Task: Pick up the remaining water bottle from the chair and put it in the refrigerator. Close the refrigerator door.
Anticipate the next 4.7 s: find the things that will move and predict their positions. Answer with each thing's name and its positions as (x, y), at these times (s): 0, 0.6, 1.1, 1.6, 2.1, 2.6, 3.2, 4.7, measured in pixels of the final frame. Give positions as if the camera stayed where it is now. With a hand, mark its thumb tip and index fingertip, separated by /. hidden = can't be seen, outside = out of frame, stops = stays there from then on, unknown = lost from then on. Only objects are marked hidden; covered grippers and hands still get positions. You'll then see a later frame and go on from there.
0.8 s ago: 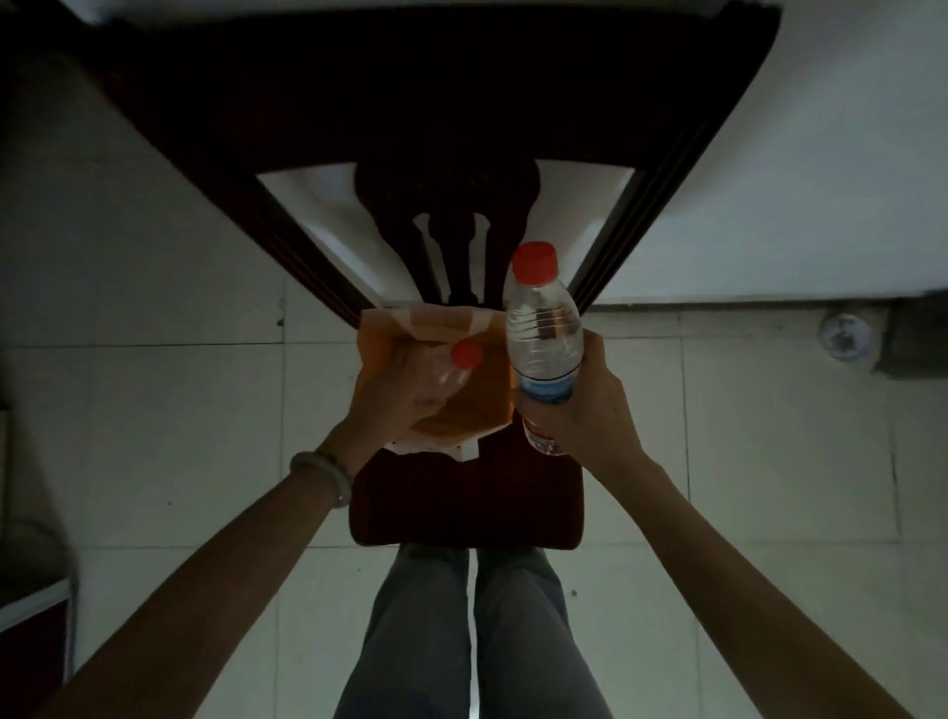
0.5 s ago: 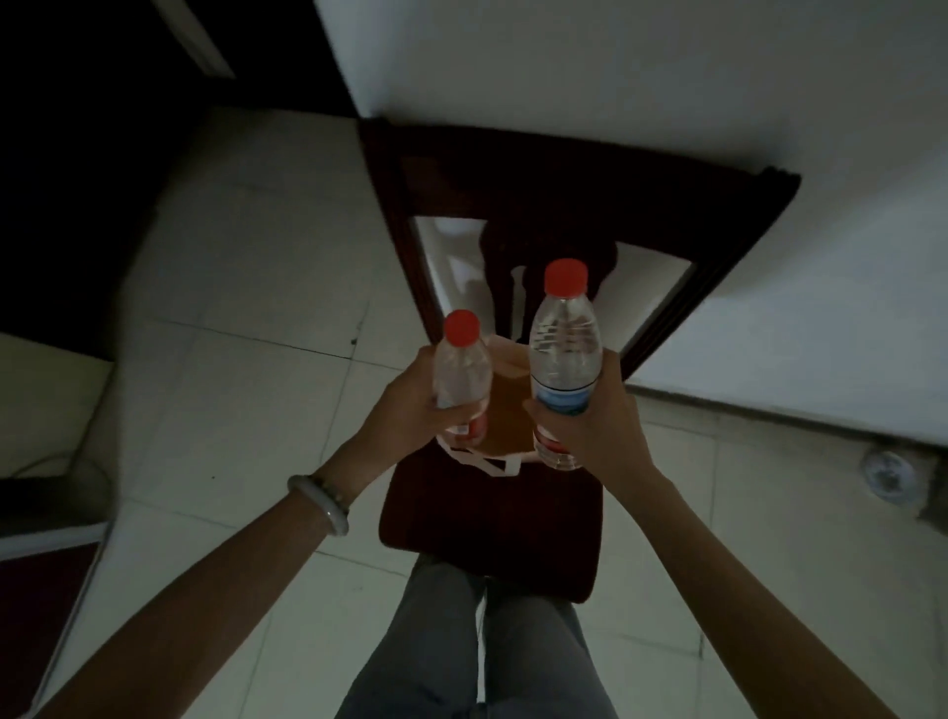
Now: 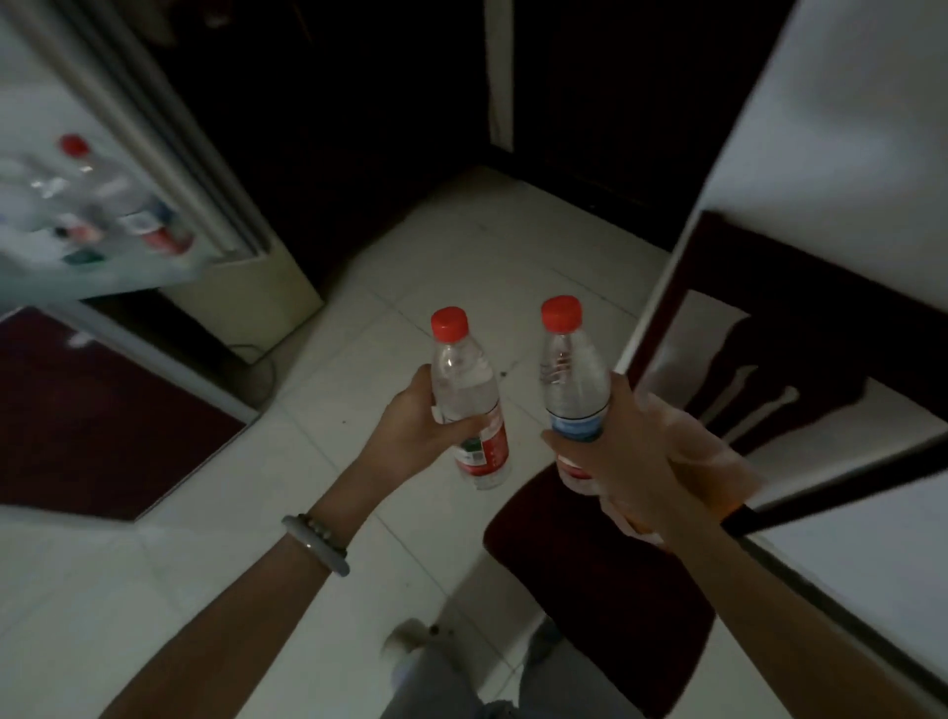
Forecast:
red-capped water bottle with red and green label: (468, 400) (41, 465) outside outside outside outside outside outside
red-capped water bottle with blue and red label: (575, 393) (213, 396) (49, 319) outside (26, 211) (80, 243) (77, 246) (8, 259)
dark red upper refrigerator door: (96, 156) (96, 156) (96, 156) (96, 156) (96, 156) (96, 156) (96, 156) outside
left hand: (483, 418)/(457, 371) outside outside outside outside outside outside (133, 322)/(132, 271)
right hand: (545, 438)/(584, 376) (69, 497)/(106, 413) outside outside outside outside outside (89, 271)/(94, 227)

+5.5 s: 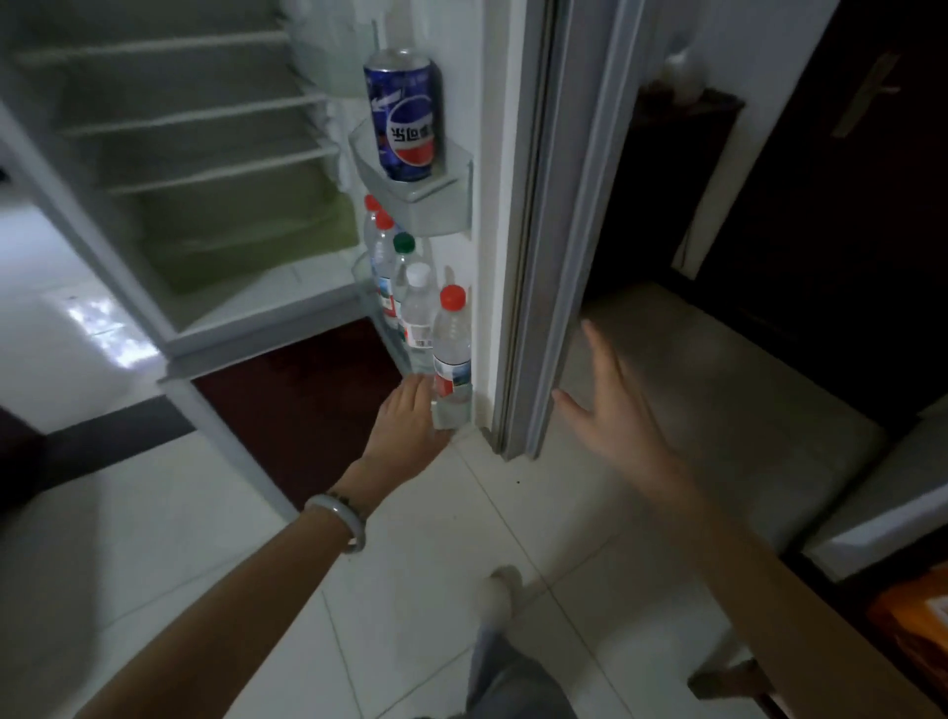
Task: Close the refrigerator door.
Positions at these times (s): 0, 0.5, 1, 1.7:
dark red upper refrigerator door: (474, 208) (287, 224) (219, 125) (199, 114)
left hand: (447, 429)/(431, 389) (276, 432)/(243, 380) (136, 348)/(73, 312) (90, 282)/(24, 246)
right hand: (551, 390)/(585, 315) (340, 398)/(358, 310) (192, 324)/(172, 253) (133, 272)/(91, 215)

